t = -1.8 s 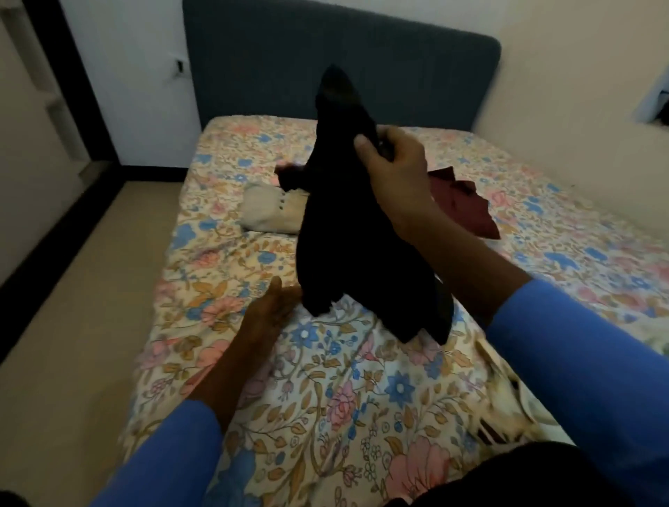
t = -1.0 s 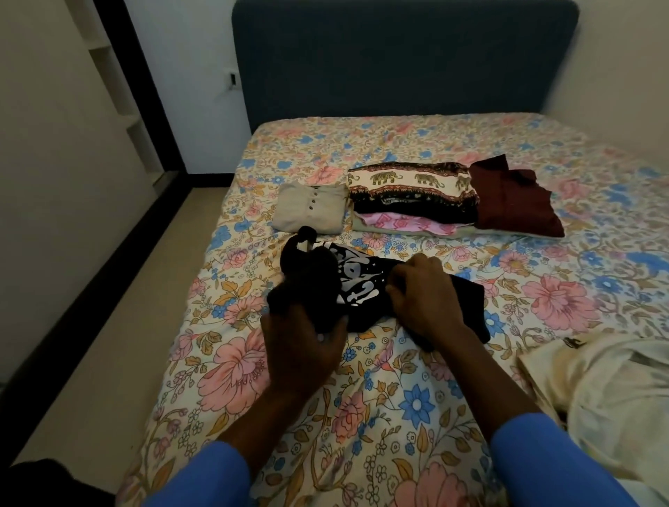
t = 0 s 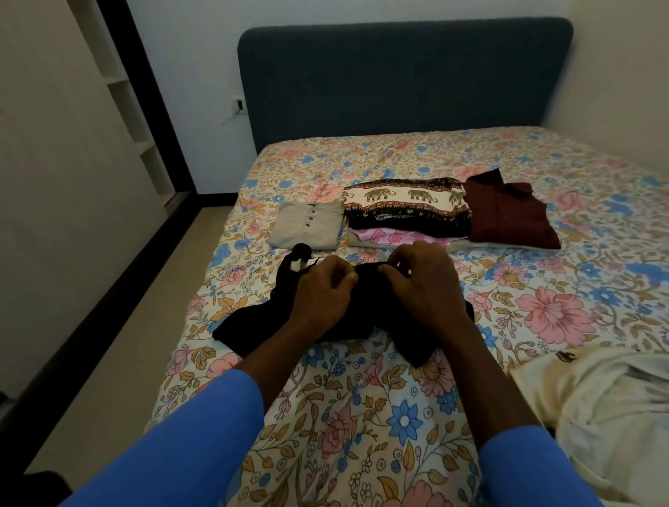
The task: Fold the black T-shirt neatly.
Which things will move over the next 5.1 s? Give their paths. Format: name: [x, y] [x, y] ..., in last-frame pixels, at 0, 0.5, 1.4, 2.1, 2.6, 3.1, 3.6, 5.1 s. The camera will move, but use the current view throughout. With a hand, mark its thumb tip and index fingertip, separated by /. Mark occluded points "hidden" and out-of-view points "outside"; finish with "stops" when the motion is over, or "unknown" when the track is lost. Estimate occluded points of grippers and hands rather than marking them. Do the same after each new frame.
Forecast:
black T-shirt with white print: [361, 305] [337, 286] [331, 350] [317, 330] [301, 269] [97, 179] [324, 329] [332, 413]
left hand: [351, 270]/[350, 271] [309, 286]/[315, 242] [322, 324]/[315, 319] [259, 275]/[265, 271] [105, 184]/[115, 170] unknown
right hand: [383, 267]/[390, 262] [395, 243]/[386, 244] [346, 327]/[344, 302] [366, 279]/[356, 265] [461, 134]/[455, 123] unknown

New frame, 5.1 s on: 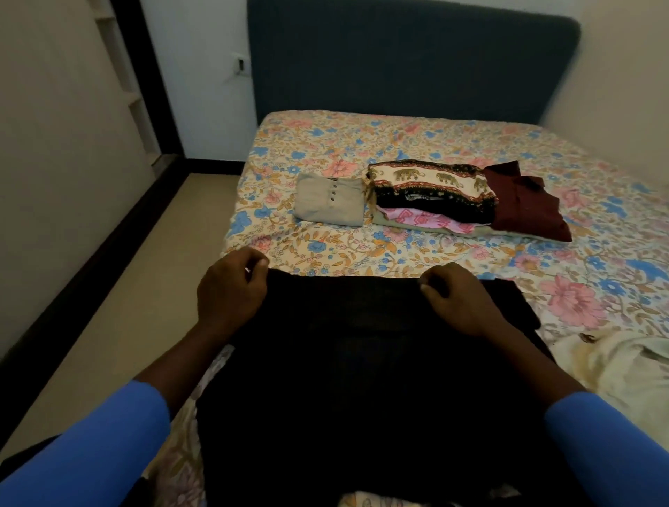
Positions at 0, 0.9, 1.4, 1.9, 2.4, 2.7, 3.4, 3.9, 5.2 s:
black T-shirt with white print: [376, 382] [337, 383] [346, 396] [348, 390] [360, 389] [386, 384] [373, 347] [367, 306] [374, 303]
left hand: [265, 258]/[264, 265] [230, 285]/[220, 271] [226, 293]/[219, 268] [236, 296]/[253, 282] [344, 318]/[341, 286] [343, 295]/[340, 283] [265, 236]/[262, 228] [331, 260]/[318, 241] [354, 342]/[359, 329]
right hand: [421, 287]/[420, 283] [289, 319]/[295, 291] [293, 341]/[293, 324] [318, 292]/[319, 290] [359, 291]/[367, 279] [494, 285]/[513, 280] [473, 254]/[473, 247] [437, 260]/[457, 243] [513, 339]/[513, 323]

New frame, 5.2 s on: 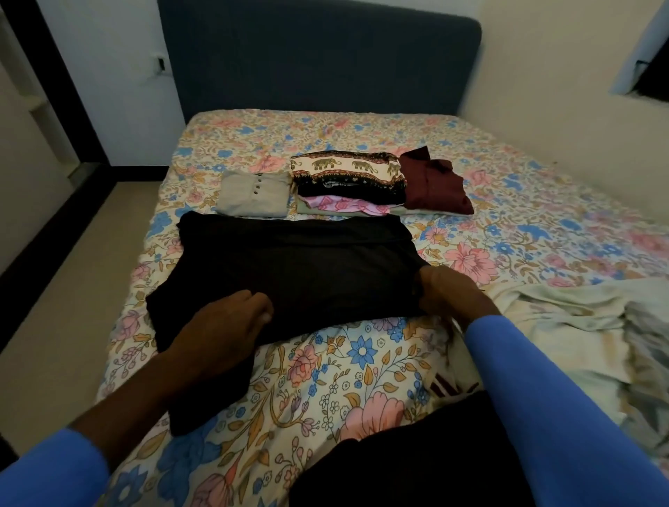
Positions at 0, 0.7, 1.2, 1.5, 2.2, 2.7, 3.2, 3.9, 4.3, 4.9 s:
black T-shirt with white print: [293, 282] [311, 254] [296, 247] [312, 248] [304, 252] [304, 246] [307, 246] [302, 247] [308, 251] [303, 245]
left hand: [271, 319]/[276, 307] [271, 231]/[274, 236] [257, 294]/[250, 268] [221, 266]/[214, 268] [200, 281]/[200, 258] [220, 232]/[223, 230] [217, 223]/[209, 230] [213, 261]/[234, 244] [193, 213]/[190, 209] [204, 224]/[212, 201]
right hand: [420, 300]/[422, 287] [408, 215]/[412, 214] [319, 255]/[325, 242] [260, 233]/[271, 233] [256, 239]/[259, 232] [249, 233]/[263, 245] [250, 223]/[256, 230] [254, 240]/[244, 210] [259, 231]/[264, 232] [263, 223]/[258, 215]

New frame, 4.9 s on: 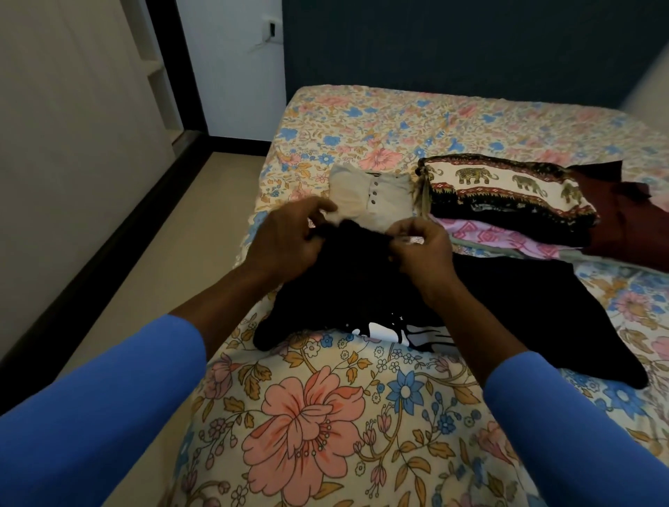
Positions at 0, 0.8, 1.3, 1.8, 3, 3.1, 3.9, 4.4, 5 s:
black T-shirt with white print: [450, 303] [426, 292] [423, 298] [363, 299] [380, 293] [381, 294] [284, 285] [301, 285] [349, 340]
left hand: [320, 249]/[334, 219] [481, 343]/[451, 295] [443, 341]/[420, 294] [359, 329]/[349, 291] [342, 316]/[327, 282] [330, 330]/[315, 291] [264, 256]/[271, 265] [278, 274]/[264, 240] [296, 264]/[310, 292]
right hand: [391, 256]/[389, 245] [563, 295]/[599, 316] [530, 250]/[535, 243] [380, 265]/[385, 266] [457, 292]/[468, 302] [460, 295]/[466, 302] [320, 242]/[321, 232] [316, 274]/[338, 278] [347, 396]/[337, 350]

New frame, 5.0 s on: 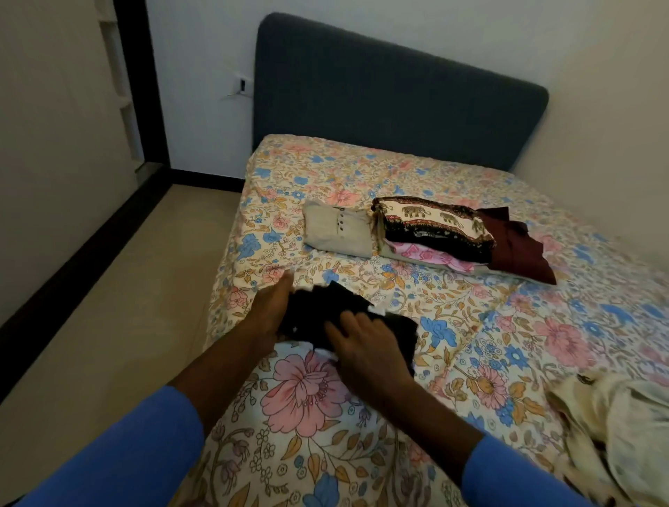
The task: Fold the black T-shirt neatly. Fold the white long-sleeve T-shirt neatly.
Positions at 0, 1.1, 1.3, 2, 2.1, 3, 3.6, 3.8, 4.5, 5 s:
black T-shirt with white print: [340, 319] [345, 338] [351, 343] [361, 350] [355, 348] [341, 222] [346, 224] stops
white long-sleeve T-shirt: [617, 434] [617, 434] [617, 434] [617, 434] [617, 434] [617, 434] [617, 434] [639, 466] [555, 378] [425, 365]
left hand: [296, 268]/[303, 292] [320, 272]/[318, 263] [329, 277]/[317, 270] [332, 323]/[312, 316] [330, 326]/[316, 309] [316, 225]/[296, 218] [496, 360]/[473, 324] [507, 369]/[487, 334] [420, 286]/[422, 297] [370, 298]/[361, 293]
right hand: [336, 367]/[329, 331] [406, 320]/[407, 322] [426, 314]/[431, 317] [390, 344]/[398, 364] [382, 344]/[389, 347] [369, 234]/[376, 230] [591, 373]/[598, 363] [622, 426]/[618, 409] [442, 275]/[424, 274] [479, 305]/[476, 306]

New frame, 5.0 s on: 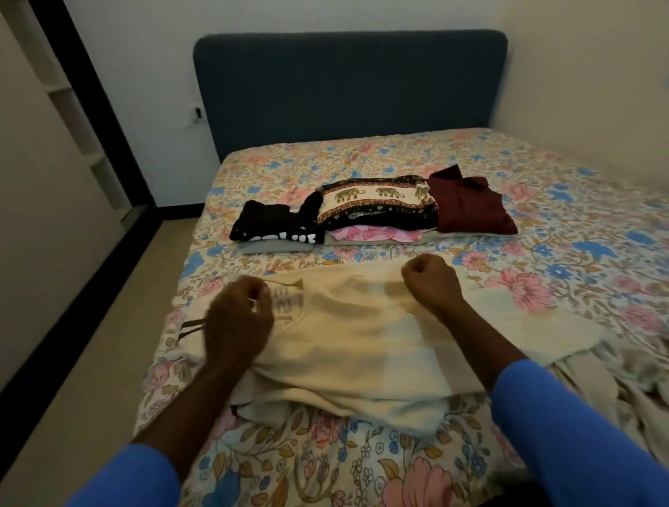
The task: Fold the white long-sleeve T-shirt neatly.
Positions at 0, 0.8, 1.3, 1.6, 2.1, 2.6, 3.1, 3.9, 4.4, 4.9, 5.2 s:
white long-sleeve T-shirt: [366, 345] [373, 339] [348, 344] [339, 349] [333, 349] [273, 291] hidden [364, 319] [365, 342] [340, 385] [329, 385]
left hand: [273, 290]/[268, 287] [293, 263]/[288, 263] [249, 271]/[246, 280] [239, 303]/[245, 312] [223, 280]/[221, 288] [66, 68]/[72, 93] unknown
right hand: [405, 273]/[407, 274] [460, 242]/[465, 247] [401, 285]/[413, 296] [379, 276]/[396, 293] [385, 265]/[385, 252] [452, 29]/[465, 62] unknown

